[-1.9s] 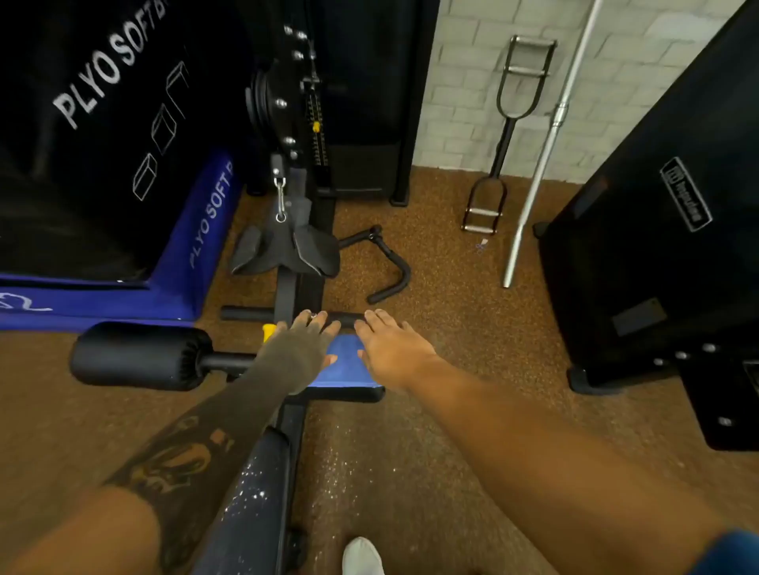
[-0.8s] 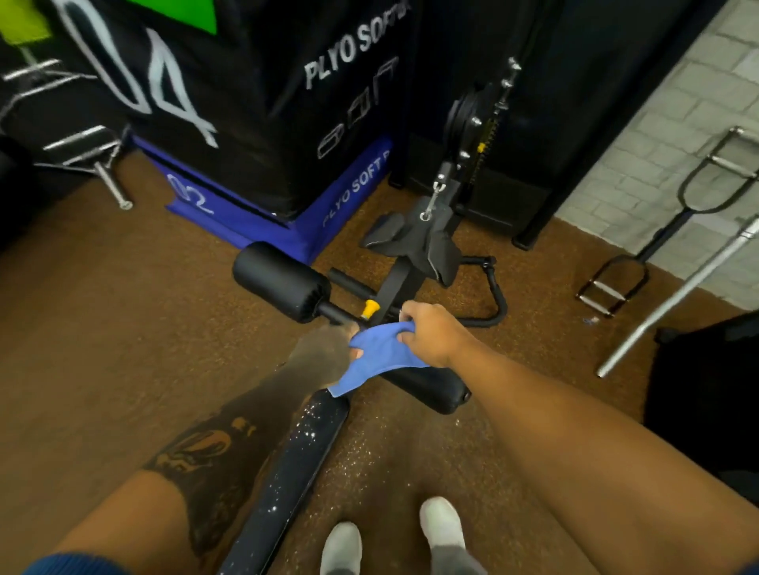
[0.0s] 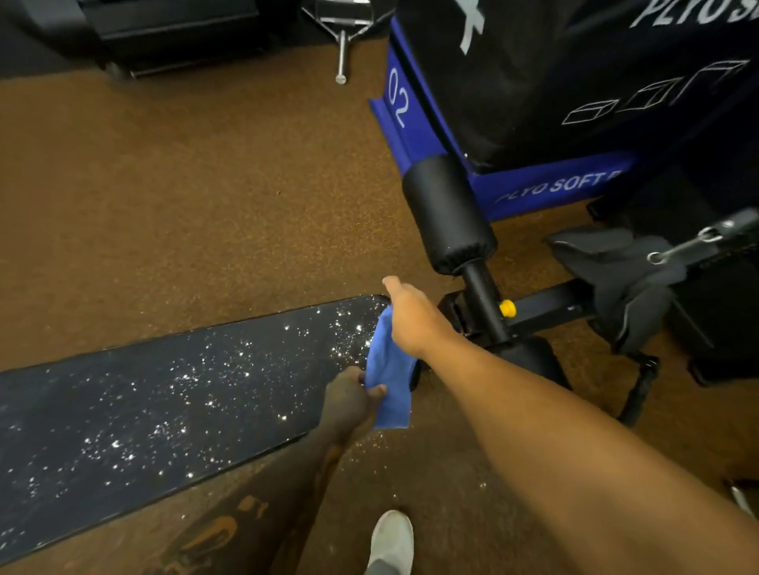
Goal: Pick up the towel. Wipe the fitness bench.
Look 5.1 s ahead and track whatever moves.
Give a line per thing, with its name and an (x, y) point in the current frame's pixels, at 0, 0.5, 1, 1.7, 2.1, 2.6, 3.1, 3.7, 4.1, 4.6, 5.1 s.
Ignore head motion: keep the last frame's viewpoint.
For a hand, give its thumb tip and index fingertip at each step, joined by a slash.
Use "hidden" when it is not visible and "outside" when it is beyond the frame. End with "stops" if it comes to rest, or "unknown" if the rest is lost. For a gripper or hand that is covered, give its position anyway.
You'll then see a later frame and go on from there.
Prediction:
blue towel: (390, 369) (374, 363) (374, 352) (378, 335) (386, 359) (383, 362) (372, 328) (360, 326) (357, 331) (351, 337) (348, 351)
left hand: (379, 386)/(368, 389) (346, 396)/(315, 352) (342, 424)/(312, 362) (343, 425)/(311, 360) (343, 425)/(313, 360) (341, 427)/(308, 358) (340, 431)/(307, 354) (341, 433)/(307, 354) (339, 429)/(302, 350) (339, 429)/(298, 349) (331, 431)/(289, 348)
right hand: (408, 313)/(389, 281) (352, 365)/(365, 329) (352, 355)/(361, 316) (357, 355)/(371, 317) (367, 356)/(375, 319) (365, 360)/(373, 322) (366, 316)/(381, 285) (339, 316)/(347, 284) (331, 327)/(337, 292) (331, 337)/(335, 300) (328, 353)/(332, 314)

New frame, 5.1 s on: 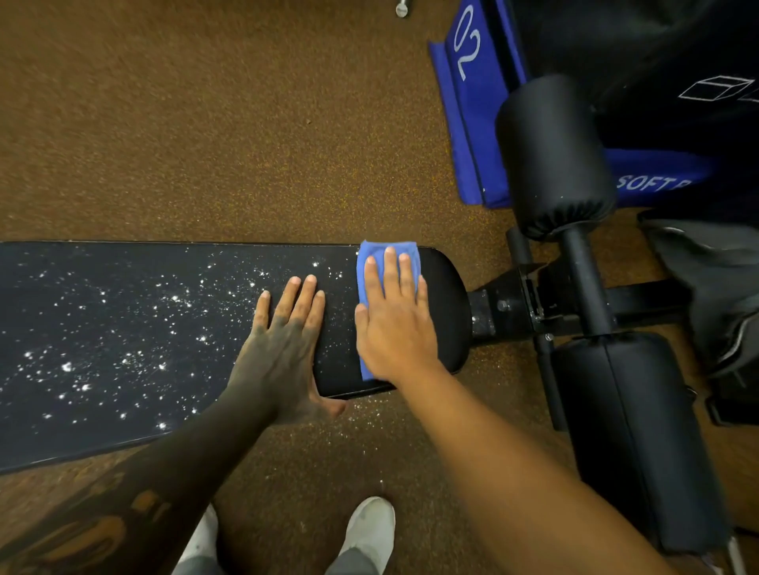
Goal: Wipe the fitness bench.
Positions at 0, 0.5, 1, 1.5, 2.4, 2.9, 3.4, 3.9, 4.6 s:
blue towel: (389, 307) (379, 329) (375, 347) (369, 346) (362, 308) (350, 281) (330, 286) (318, 295) (332, 348)
left hand: (356, 403)/(316, 289) (346, 408)/(312, 293) (339, 406)/(302, 294) (328, 406)/(282, 293) (302, 412)/(267, 294) (296, 411)/(256, 289) (283, 413)/(249, 290) (271, 418)/(238, 294) (254, 428)/(226, 296)
right hand: (363, 305)/(376, 258) (356, 331)/(366, 281) (353, 357)/(360, 305) (343, 351)/(351, 299) (336, 306)/(345, 259) (325, 268)/(345, 228) (296, 279)/(314, 234) (288, 298)/(303, 250) (312, 357)/(320, 306)

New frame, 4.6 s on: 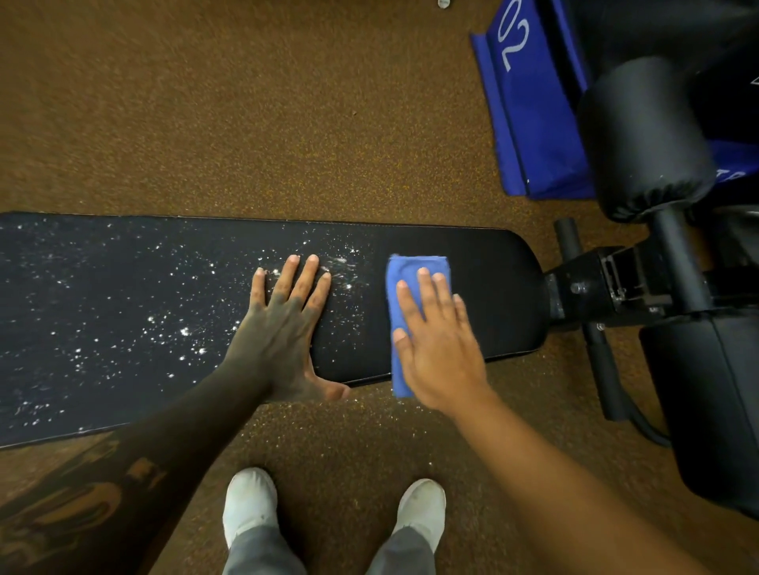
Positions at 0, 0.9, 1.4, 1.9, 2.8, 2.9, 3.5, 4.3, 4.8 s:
blue towel: (420, 322) (429, 330) (376, 290) (371, 262) (323, 281) (324, 283) (321, 282) (307, 290) (295, 286)
left hand: (357, 393)/(321, 271) (341, 395)/(306, 272) (336, 390)/(300, 269) (323, 397)/(282, 267) (301, 397)/(258, 265) (298, 397)/(257, 265) (287, 393)/(242, 262) (270, 403)/(223, 272) (257, 411)/(220, 277)
right hand: (401, 331)/(408, 283) (404, 335)/(424, 295) (352, 292)/(361, 247) (341, 261)/(365, 217) (303, 293)/(307, 243) (305, 292)/(309, 241) (299, 290)/(303, 242) (281, 300)/(289, 249) (272, 296)/(276, 245)

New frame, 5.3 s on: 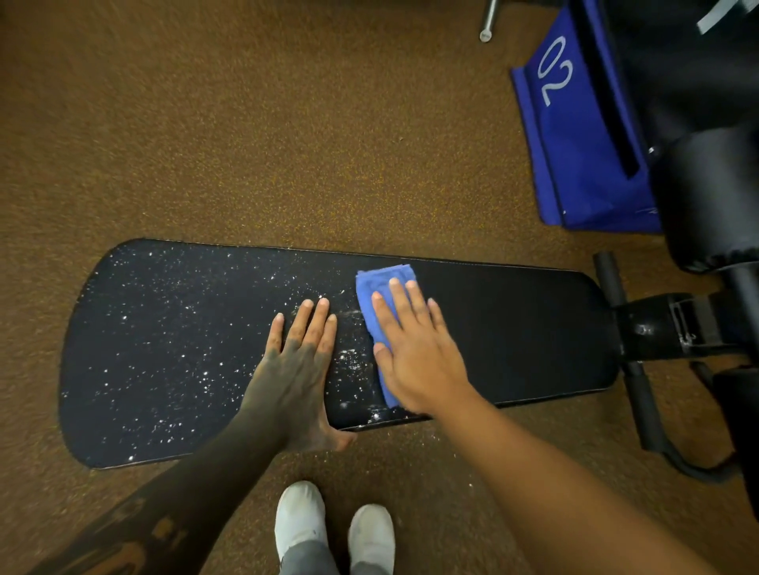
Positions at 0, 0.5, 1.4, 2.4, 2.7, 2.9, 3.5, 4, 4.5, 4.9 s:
blue towel: (395, 334) (401, 316) (436, 371) (391, 384) (391, 367) (385, 377) (370, 370) (366, 352) (361, 369) (362, 363)
left hand: (366, 440)/(329, 317) (363, 444)/(325, 318) (352, 449)/(326, 317) (326, 452)/(308, 320) (321, 449)/(304, 317) (318, 450)/(299, 319) (315, 451)/(293, 320) (306, 451)/(281, 320) stops
right hand: (381, 342)/(385, 294) (385, 325)/(388, 277) (414, 384)/(432, 338) (372, 398)/(395, 342) (369, 369)/(379, 320) (361, 384)/(374, 333) (351, 372)/(358, 322) (347, 352)/(359, 306) (370, 308)/(376, 283) (368, 314)/(370, 293)

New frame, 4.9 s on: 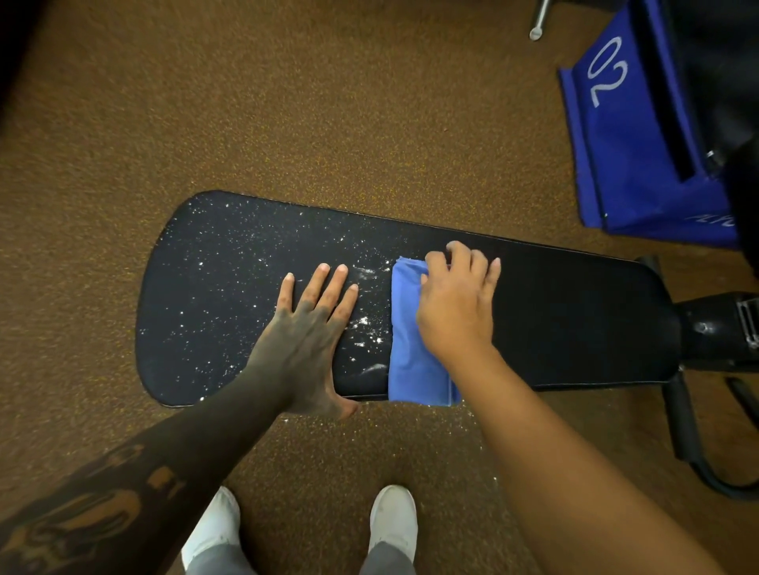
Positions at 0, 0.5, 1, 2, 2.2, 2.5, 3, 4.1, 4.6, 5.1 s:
blue towel: (423, 332) (426, 323) (437, 292) (429, 280) (438, 273) (415, 271) (413, 270) (434, 293) (388, 342) (370, 352)
left hand: (373, 409)/(351, 279) (370, 407)/(351, 280) (360, 416)/(337, 284) (356, 415)/(337, 288) (355, 415)/(338, 287) (349, 417)/(334, 287) (335, 416)/(326, 286) (329, 412)/(317, 288) (323, 415)/(318, 286) (317, 414)/(315, 290)
right hand: (433, 283)/(436, 263) (400, 305)/(419, 267) (409, 288)/(426, 240) (403, 272)/(403, 234) (422, 259)/(425, 226) (397, 259)/(401, 222) (394, 269)/(385, 231) (420, 284)/(430, 253) (370, 336)/(387, 296) (356, 359)/(366, 316)

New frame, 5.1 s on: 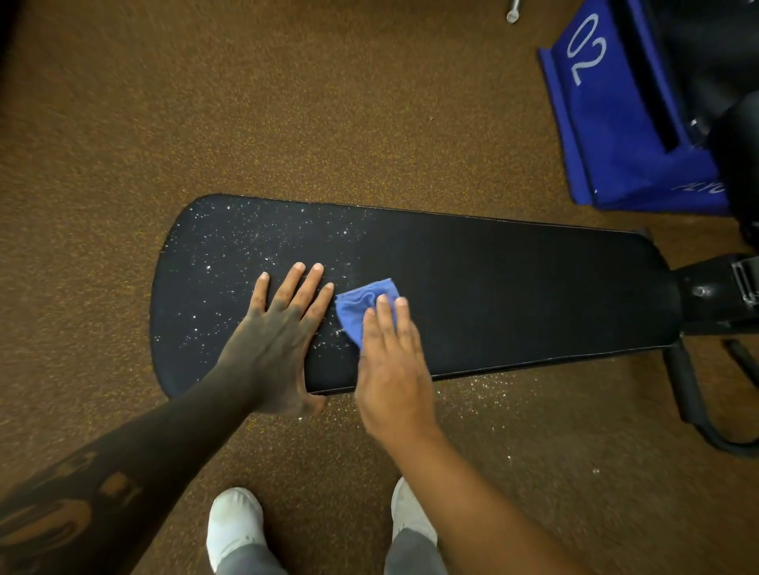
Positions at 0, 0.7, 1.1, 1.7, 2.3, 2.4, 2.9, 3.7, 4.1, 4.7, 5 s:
blue towel: (383, 340) (385, 281) (380, 267) (354, 273) (371, 249) (349, 268) (344, 289) (349, 339) (364, 298) (337, 267) (308, 259)
left hand: (337, 404)/(324, 284) (338, 401)/(323, 280) (336, 402)/(315, 280) (332, 398)/(303, 275) (327, 401)/(298, 279) (329, 401)/(299, 277) (323, 401)/(291, 277) (321, 404)/(287, 280) (312, 406)/(279, 282) (309, 400)/(264, 281) (307, 396)/(260, 281)
right hand: (370, 349)/(376, 306) (362, 262)/(384, 228) (362, 261)/(376, 222) (343, 272)/(345, 234) (361, 242)/(369, 212) (341, 266)/(340, 231) (343, 287)/(337, 253) (347, 341)/(345, 303) (348, 303)/(352, 255) (320, 277)/(317, 236) (294, 270)/(293, 229)

